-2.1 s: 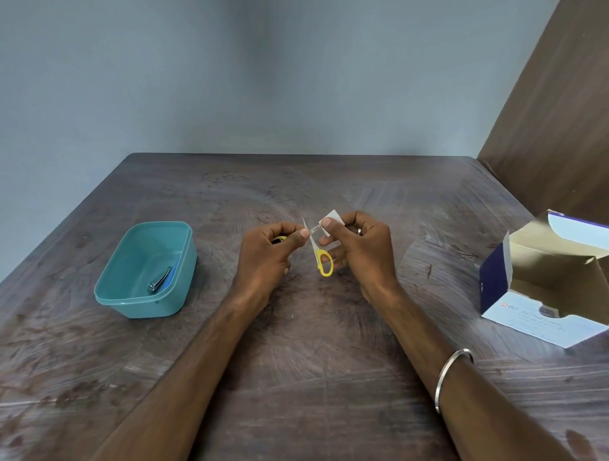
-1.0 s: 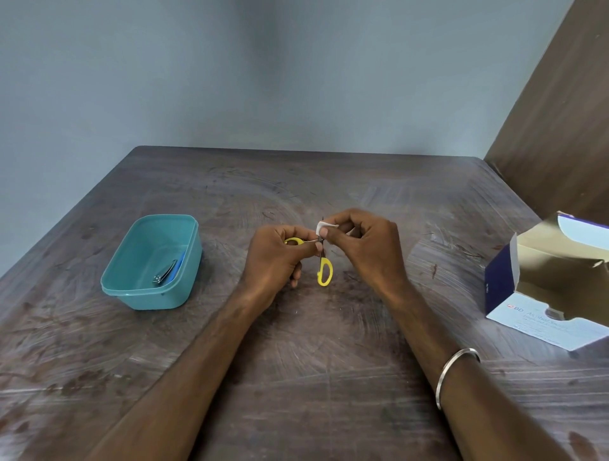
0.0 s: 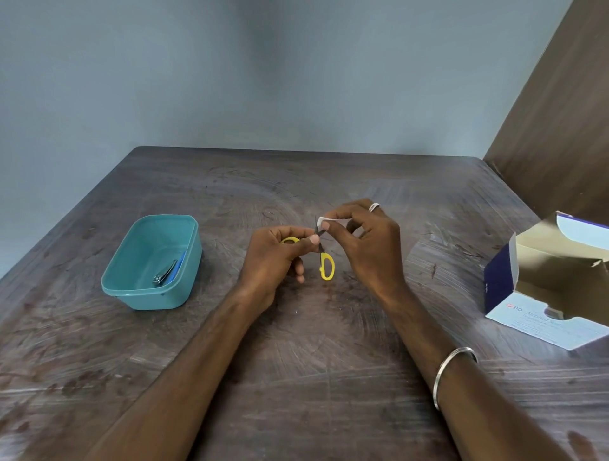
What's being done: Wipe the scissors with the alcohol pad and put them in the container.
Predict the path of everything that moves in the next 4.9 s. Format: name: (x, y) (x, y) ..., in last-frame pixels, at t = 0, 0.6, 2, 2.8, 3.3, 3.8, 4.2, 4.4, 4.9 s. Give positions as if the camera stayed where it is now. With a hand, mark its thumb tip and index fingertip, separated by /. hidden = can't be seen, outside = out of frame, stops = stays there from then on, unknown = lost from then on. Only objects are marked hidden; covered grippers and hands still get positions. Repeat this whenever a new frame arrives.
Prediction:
small yellow-handled scissors: (318, 243) (312, 239) (310, 226) (309, 233) (309, 236) (307, 235) (301, 232) stops
white alcohol pad: (324, 222) (315, 237) (315, 236) (311, 248) (309, 249) (307, 250) (309, 251) (313, 253) (319, 252)
left hand: (316, 237)/(317, 238) (302, 221)/(308, 231) (302, 224)/(303, 233) (302, 236)/(303, 238) (300, 235)/(303, 239) (299, 235)/(301, 238) (294, 230)/(295, 237) (291, 229)/(292, 237) (295, 231)/(298, 235)
right hand: (325, 222)/(327, 220) (313, 241)/(313, 236) (323, 231)/(317, 230) (310, 240)/(310, 241) (312, 246)/(312, 254) (307, 245)/(309, 253) (312, 249)/(309, 250) (314, 250)/(312, 251) (319, 245)/(318, 248)

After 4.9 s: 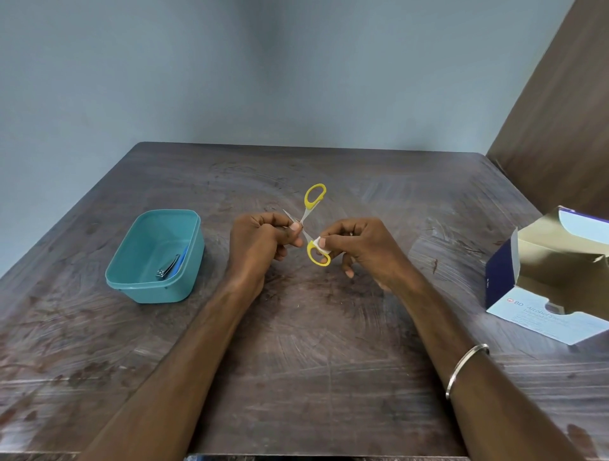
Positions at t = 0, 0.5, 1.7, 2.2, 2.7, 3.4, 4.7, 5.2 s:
small yellow-handled scissors: (304, 224) (314, 228) (319, 229) (318, 231) (317, 232) (310, 231) (286, 228) (284, 230)
white alcohol pad: (321, 247) (317, 220) (324, 216) (326, 218) (323, 221) (328, 215) (312, 237) (308, 246)
left hand: (297, 226)/(300, 230) (310, 228)/(306, 232) (314, 232)/(314, 237) (314, 234)/(313, 241) (312, 236)/(311, 242) (308, 225)/(305, 235) (285, 214)/(285, 223) (283, 217)/(285, 226)
right hand: (321, 240)/(320, 243) (320, 217)/(317, 222) (326, 212)/(326, 215) (329, 215)/(326, 219) (327, 218)/(325, 223) (331, 213)/(330, 208) (307, 239)/(312, 232) (301, 250)/(308, 239)

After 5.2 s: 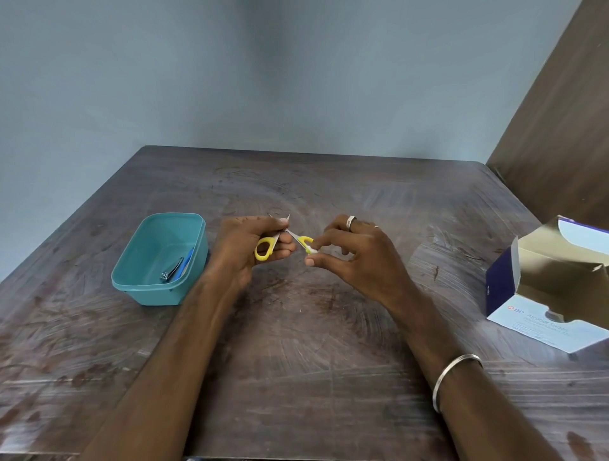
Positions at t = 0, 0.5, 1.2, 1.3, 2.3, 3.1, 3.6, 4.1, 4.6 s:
small yellow-handled scissors: (287, 235) (305, 246) (320, 263) (319, 266) (319, 255) (312, 252) stops
white alcohol pad: (311, 251) (328, 226) (334, 226) (335, 226) (327, 216) (323, 218) (317, 229) (319, 230) (332, 217)
left hand: (287, 221)/(289, 231) (302, 210)/(313, 243) (326, 251)/(326, 248) (327, 255)/(325, 251) (323, 238)/(324, 238) (322, 237)/(320, 234) (315, 241)/(317, 232) (321, 247)/(322, 233) (322, 245)/(325, 234)
right hand: (305, 255)/(312, 244) (329, 219)/(325, 233) (335, 212)/(338, 237) (335, 213)/(338, 237) (336, 215)/(322, 224) (335, 221)/(328, 210) (326, 222)/(322, 231) (324, 224)/(334, 203) (341, 215)/(335, 212)

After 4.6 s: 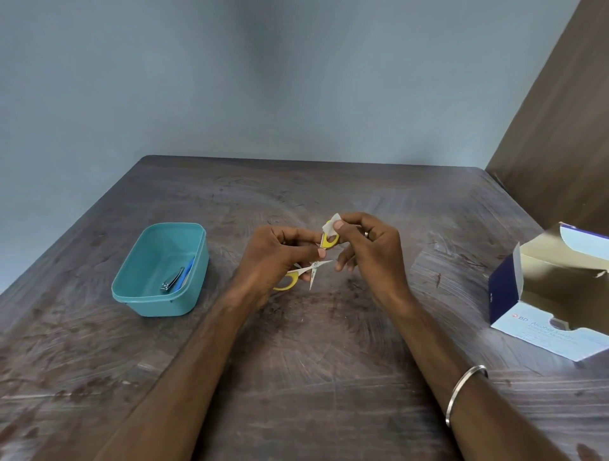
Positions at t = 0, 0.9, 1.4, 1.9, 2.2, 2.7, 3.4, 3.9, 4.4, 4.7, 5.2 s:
small yellow-handled scissors: (312, 262) (320, 262) (312, 251) (302, 233) (307, 235) (302, 237) (301, 230) (296, 224) (298, 223) (300, 229) (296, 236)
white alcohol pad: (331, 225) (320, 237) (338, 223) (317, 247) (318, 249) (319, 250) (325, 244) (321, 246) (330, 238) (341, 229) (323, 243)
left hand: (321, 253)/(324, 242) (315, 249)/(316, 239) (294, 219)/(294, 230) (281, 210)/(280, 218) (300, 229)/(286, 225) (306, 235)/(295, 221) (303, 229)/(295, 219) (293, 221)/(285, 212) (291, 222)/(289, 219) (297, 233)/(297, 231) (292, 231)/(287, 232)
right hand: (340, 223)/(334, 221) (319, 240)/(322, 230) (341, 223)/(337, 223) (313, 249)/(317, 250) (313, 256)/(318, 247) (313, 256)/(313, 245) (318, 247)/(321, 244) (317, 251)/(324, 248) (323, 244)/(330, 241) (333, 233)/(339, 231) (319, 245)/(324, 243)

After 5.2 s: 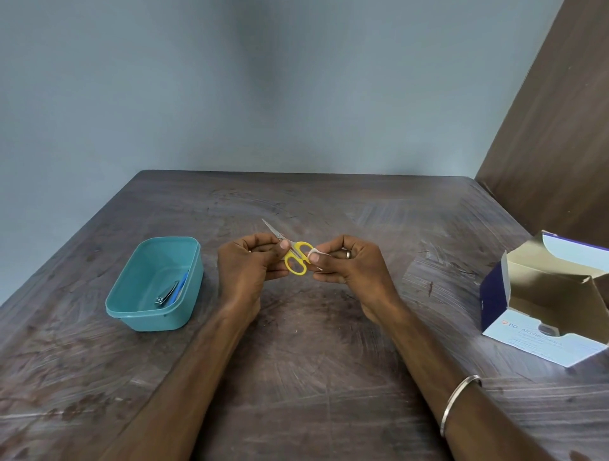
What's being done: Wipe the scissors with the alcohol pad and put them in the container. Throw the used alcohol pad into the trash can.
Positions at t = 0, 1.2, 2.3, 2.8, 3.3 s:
small yellow-handled scissors: (290, 248) (175, 289) (176, 291) (176, 291) hidden
white alcohol pad: (317, 254) (313, 259) (306, 263) outside outside
left hand: (286, 243)/(281, 244) (180, 278)/(180, 271) (41, 295)/(44, 295) outside outside
right hand: (313, 256)/(318, 255) (311, 258)/(312, 256) (306, 263)/(307, 258) outside outside

